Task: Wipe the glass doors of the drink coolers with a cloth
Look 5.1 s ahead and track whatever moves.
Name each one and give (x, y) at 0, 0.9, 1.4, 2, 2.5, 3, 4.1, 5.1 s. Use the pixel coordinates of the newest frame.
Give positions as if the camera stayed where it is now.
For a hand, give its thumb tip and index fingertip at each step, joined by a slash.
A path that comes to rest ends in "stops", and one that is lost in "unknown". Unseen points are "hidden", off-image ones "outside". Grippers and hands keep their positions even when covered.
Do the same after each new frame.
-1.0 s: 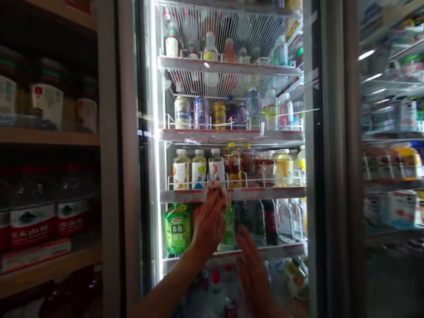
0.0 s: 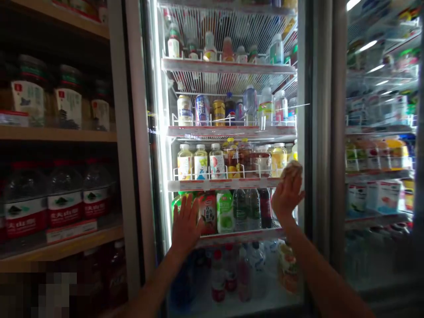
beige cleaning cloth: (292, 171) (210, 210) (224, 205) (300, 201) (269, 239) (232, 200) (207, 208) (226, 229)
left hand: (198, 217)/(196, 200) (182, 247)/(186, 225) (179, 250)/(178, 227) (198, 245)/(194, 228) (200, 256)/(201, 237) (188, 268)/(191, 244) (201, 233)/(210, 225) (213, 233)/(224, 229)
right hand: (264, 188)/(270, 173) (225, 217)/(219, 203) (236, 217)/(227, 206) (296, 221)/(298, 205) (275, 243)/(269, 226) (234, 222)/(226, 209) (248, 206)/(244, 193) (269, 213)/(268, 198)

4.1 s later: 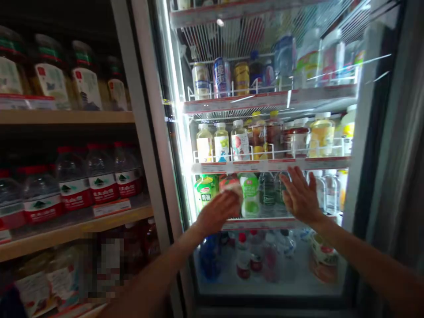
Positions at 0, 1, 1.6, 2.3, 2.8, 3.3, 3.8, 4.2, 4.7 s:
beige cleaning cloth: (234, 192) (257, 214) (263, 199) (325, 214) (363, 197) (346, 218) (285, 181) (244, 156) (235, 201)
left hand: (228, 217)/(238, 209) (242, 218)/(255, 215) (248, 208)/(260, 199) (305, 215)/(324, 208) (355, 222)/(374, 215) (318, 225)/(336, 219) (273, 205)/(291, 199) (244, 191)/(259, 183) (217, 200)/(233, 196)
right hand: (282, 191)/(280, 175) (312, 200)/(315, 182) (314, 198)/(317, 180) (385, 229)/(383, 205) outside (392, 232)/(391, 207) (328, 211)/(326, 189) (305, 195)/(303, 174) (282, 194)/(275, 176)

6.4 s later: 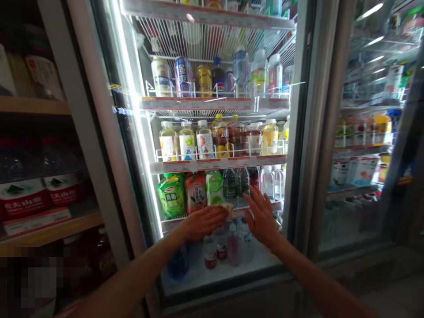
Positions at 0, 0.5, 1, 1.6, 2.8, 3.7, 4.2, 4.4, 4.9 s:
beige cleaning cloth: (226, 210) (216, 168) (215, 178) (273, 182) (232, 169) (245, 139) (229, 127) (278, 123) (257, 116)
left hand: (212, 212)/(224, 206) (210, 195)/(222, 186) (211, 198)/(221, 186) (183, 200)/(177, 185) (181, 199)/(176, 185) (183, 170)/(174, 151) (174, 158)/(163, 138) (162, 155)/(149, 135) (145, 155)/(132, 136)
right hand: (248, 207)/(243, 192) (250, 207)/(246, 191) (227, 204)/(221, 188) (257, 189)/(259, 176) (237, 181)/(236, 163) (247, 157)/(248, 138) (235, 145)/(232, 125) (262, 137)/(267, 117) (238, 131)/(242, 109)

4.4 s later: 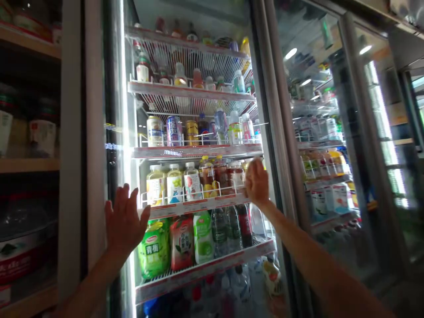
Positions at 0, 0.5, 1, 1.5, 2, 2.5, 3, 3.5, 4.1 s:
beige cleaning cloth: (254, 168) (236, 164) (166, 177) (151, 223) (216, 218) (213, 241) (210, 254) (160, 279) (130, 293)
left hand: (148, 207)/(138, 187) (131, 209)/(120, 190) (101, 222)/(88, 202) (115, 244)/(102, 221) (171, 256)/(165, 235) (182, 274)/(179, 253) (186, 286)/(184, 265) (141, 309)/(131, 286) (124, 316)/(112, 291)
right hand: (244, 180)/(245, 163) (222, 177)/(223, 159) (163, 200)/(155, 181) (161, 245)/(149, 230) (214, 239)/(209, 222) (218, 260)/(211, 242) (218, 273)/(210, 255) (165, 306)/(156, 287) (145, 314)/(131, 299)

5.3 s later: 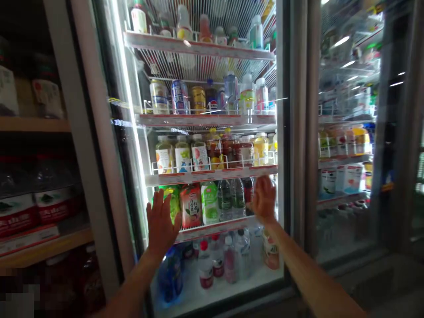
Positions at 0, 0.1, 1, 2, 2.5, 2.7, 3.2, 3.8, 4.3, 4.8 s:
beige cleaning cloth: (263, 184) (288, 177) (233, 170) (259, 155) (261, 142) (256, 129) (252, 110) (181, 115) (124, 114) (217, 102)
left hand: (179, 210)/(171, 193) (173, 209)/(164, 191) (162, 205)/(153, 188) (190, 182)/(184, 164) (176, 175)/(170, 156) (169, 164)/(161, 146) (159, 145)/(151, 127) (138, 146)/(131, 129) (94, 147)/(78, 124) (145, 137)/(135, 119)
right hand: (254, 195)/(253, 179) (268, 184)/(274, 169) (228, 187)/(226, 171) (247, 170)/(247, 154) (249, 157)/(250, 141) (247, 144)/(250, 125) (241, 126)/(243, 107) (182, 139)/(173, 116) (137, 138)/(117, 112) (212, 124)/(210, 100)

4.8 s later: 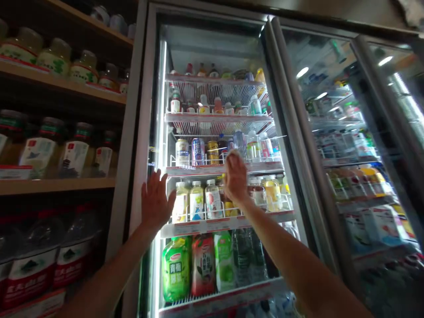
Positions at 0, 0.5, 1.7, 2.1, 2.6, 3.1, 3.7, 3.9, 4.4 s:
beige cleaning cloth: (233, 158) (266, 173) (265, 221) (239, 243) (232, 268) (230, 299) (190, 287) (178, 261) (194, 246)
left hand: (174, 190)/(167, 174) (197, 195)/(192, 179) (206, 251)/(205, 231) (207, 269)/(208, 247) (198, 298)/(198, 271) outside/(191, 305) outside/(156, 314) outside/(142, 316) (171, 287)/(164, 264)
right hand: (228, 175)/(227, 157) (260, 185)/(260, 171) (259, 240)/(257, 221) (246, 266)/(238, 245) (241, 294)/(231, 271) outside/(228, 301) outside/(181, 302) (182, 305)/(172, 284) (204, 265)/(190, 249)

